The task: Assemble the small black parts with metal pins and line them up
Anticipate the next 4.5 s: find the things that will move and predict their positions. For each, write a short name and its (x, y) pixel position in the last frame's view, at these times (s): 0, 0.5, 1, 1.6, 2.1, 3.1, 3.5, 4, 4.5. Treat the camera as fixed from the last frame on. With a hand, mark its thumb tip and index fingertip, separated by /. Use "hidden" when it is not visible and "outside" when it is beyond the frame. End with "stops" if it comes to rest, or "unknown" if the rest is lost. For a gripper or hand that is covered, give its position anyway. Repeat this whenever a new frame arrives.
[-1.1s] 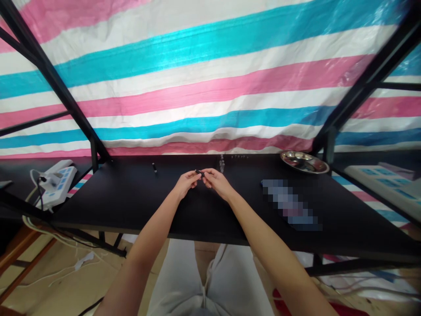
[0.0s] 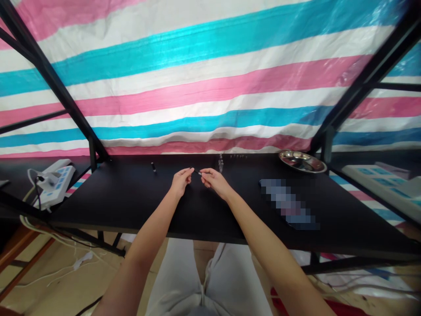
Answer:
small black part with metal tip: (195, 171) (196, 170) (192, 173) (206, 172) (211, 173) hidden hidden hidden hidden
small black part with metal tip: (153, 166) (153, 166) (153, 166) (153, 166) (153, 166) (153, 166) (153, 166) (170, 170) (193, 175)
small translucent gray sleeve: (200, 173) (200, 174) (216, 175) (222, 172) (223, 174) hidden hidden hidden hidden
small translucent gray sleeve: (155, 170) (155, 170) (155, 170) (155, 170) (155, 170) (155, 170) (166, 172) (180, 174) (196, 177)
left hand: (194, 168)/(191, 170) (197, 172)/(194, 172) (195, 170)/(192, 170) (210, 173)/(209, 171) (215, 174)/(213, 173) (166, 168)/(143, 165) (164, 168)/(144, 163) (180, 169)/(177, 161) (193, 175)/(194, 174)
right hand: (202, 173)/(201, 172) (201, 176)/(201, 175) (215, 177)/(214, 177) (220, 172)/(221, 174) (223, 175)/(224, 175) (217, 173)/(219, 181) (210, 176)/(215, 185) (208, 176)/(213, 186) (199, 181)/(198, 184)

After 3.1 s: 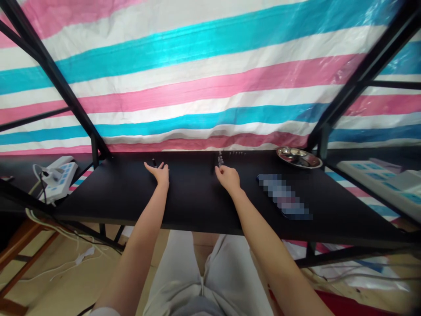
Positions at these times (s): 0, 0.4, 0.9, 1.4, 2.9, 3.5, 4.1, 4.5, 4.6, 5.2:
small black part with metal tip: (154, 162) (154, 161) (171, 165) (193, 170) (208, 170) (210, 174) (211, 173) (211, 173) (210, 168) (210, 166)
small translucent gray sleeve: (155, 166) (166, 167) (180, 169) (196, 172) (222, 170) (222, 173) (222, 173) (222, 173) (221, 171) (217, 171)
left hand: (167, 164)/(144, 161) (165, 164)/(146, 159) (180, 165)/(178, 157) (193, 170)/(194, 169) (213, 170)/(212, 169) (213, 175)/(210, 174) (211, 174)/(215, 167) (211, 172)/(212, 171) (210, 169)/(210, 168) (209, 167)/(210, 165)
right hand: (216, 168)/(218, 176) (210, 171)/(214, 180) (207, 171)/(212, 180) (198, 176)/(198, 179) (221, 173)/(221, 173) (219, 176)/(222, 173) (219, 176)/(222, 173) (219, 175)/(221, 174) (220, 174)/(221, 174) (217, 175)/(216, 175)

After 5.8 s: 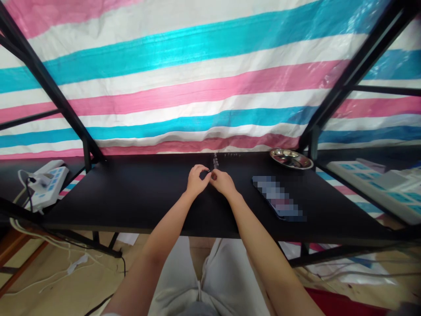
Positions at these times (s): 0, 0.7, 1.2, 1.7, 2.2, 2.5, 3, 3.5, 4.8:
small black part with metal tip: hidden hidden hidden hidden hidden (208, 170) (206, 171) (192, 170) (192, 173)
small black part with metal tip: (209, 172) (197, 172) (158, 166) stops
small translucent gray sleeve: hidden hidden hidden hidden hidden (216, 170) (217, 171) (211, 171) (204, 177)
small translucent gray sleeve: (212, 175) (202, 177) hidden hidden hidden (158, 170) stops
left hand: (209, 174)/(209, 170) (198, 175)/(196, 175) (160, 169)/(159, 170) (159, 169)/(158, 169) (169, 166)/(166, 158) (202, 178)/(209, 165) (205, 173)/(206, 172) (194, 172)/(192, 171) (194, 173)/(193, 172)
right hand: (209, 177)/(210, 178) (201, 180)/(200, 176) (204, 176)/(202, 175) (222, 168)/(221, 169) (216, 175)/(218, 174) (216, 173)/(217, 172) (216, 172)/(217, 172) (215, 176)/(215, 176) (212, 179)/(211, 180)

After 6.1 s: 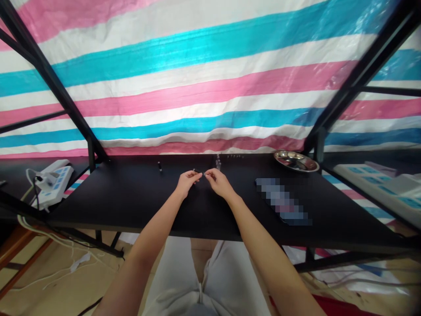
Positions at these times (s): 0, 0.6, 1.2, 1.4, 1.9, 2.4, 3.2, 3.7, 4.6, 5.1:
small black part with metal tip: (196, 172) (190, 167) (164, 165) stops
small black part with metal tip: hidden hidden hidden hidden hidden (210, 168) (203, 166) (195, 169) (200, 171) (196, 169)
small translucent gray sleeve: (203, 175) hidden hidden hidden hidden (166, 170) stops
small translucent gray sleeve: hidden hidden hidden hidden (218, 170) (219, 172) (213, 169) (204, 173) (204, 174) (200, 174)
left hand: (203, 175)/(201, 175) (194, 172)/(191, 172) (166, 169)/(165, 169) (167, 169)/(165, 169) (167, 169)/(165, 170) (207, 177)/(210, 166) (205, 168)/(204, 166) (195, 170)/(194, 169) (201, 174)/(200, 172) (200, 173)/(198, 174)
right hand: (207, 176)/(206, 175) (203, 179)/(200, 175) (203, 181)/(199, 181) (202, 181)/(199, 181) (204, 180)/(202, 181) (218, 175)/(220, 174) (213, 173)/(213, 174) (204, 177)/(205, 178) (203, 176)/(204, 177) (201, 175)/(201, 176)

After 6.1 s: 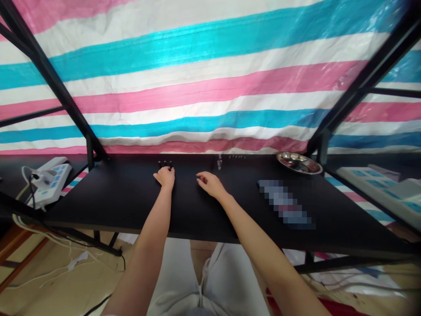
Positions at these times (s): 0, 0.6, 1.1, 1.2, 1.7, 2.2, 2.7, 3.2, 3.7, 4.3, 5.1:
small black part with metal tip: hidden hidden hidden (209, 164) (192, 173) (193, 168) (196, 169) (198, 170) (197, 171) (195, 170) (177, 164)
small translucent gray sleeve: hidden hidden (220, 164) (220, 164) (218, 165) (205, 171) (205, 169) (203, 170) (202, 172) (200, 173) hidden
left hand: (172, 168)/(171, 169) (201, 174)/(203, 166) (210, 169)/(212, 161) (209, 167)/(209, 165) (195, 173)/(194, 172) (192, 170)/(191, 170) (194, 171)/(192, 170) (197, 170)/(196, 170) (199, 171)/(196, 170) (201, 173)/(199, 175) (179, 168)/(178, 169)
right hand: (199, 180)/(196, 176) (215, 177)/(216, 171) (213, 175)/(216, 169) (213, 175)/(216, 169) (213, 175)/(215, 169) (211, 171)/(208, 169) (213, 168)/(211, 168) (206, 168)/(207, 171) (205, 170)/(205, 173) (202, 170)/(203, 172) (200, 177)/(198, 174)

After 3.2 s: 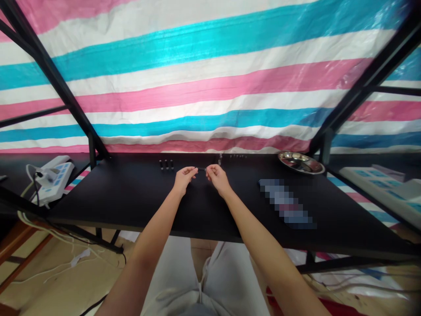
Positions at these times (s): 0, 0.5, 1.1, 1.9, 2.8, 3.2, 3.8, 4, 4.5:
small black part with metal tip: (199, 169) (198, 170) (196, 169) (178, 163) stops
small black part with metal tip: hidden hidden hidden hidden hidden (216, 159) (197, 171) (192, 172) (191, 168)
small translucent gray sleeve: (204, 169) (202, 171) (200, 172) hidden (179, 167) (179, 167) (179, 167) (179, 167) hidden
small translucent gray sleeve: hidden hidden hidden hidden (220, 162) (220, 162) (220, 161) (220, 162) (206, 174)
left hand: (198, 169)/(196, 169) (200, 170)/(197, 169) (202, 172)/(200, 174) (180, 167)/(179, 168) (203, 172)/(204, 167) (211, 168)/(216, 157) (199, 172)/(198, 171) (195, 171)/(193, 171) (190, 169)/(189, 167)
right hand: (207, 167)/(208, 170) (205, 169)/(206, 172) (202, 169)/(203, 171) (201, 176)/(199, 173) (218, 172)/(218, 167) (215, 171)/(218, 165) (213, 169)/(217, 163) (213, 170)/(217, 164) (210, 169)/(206, 168)

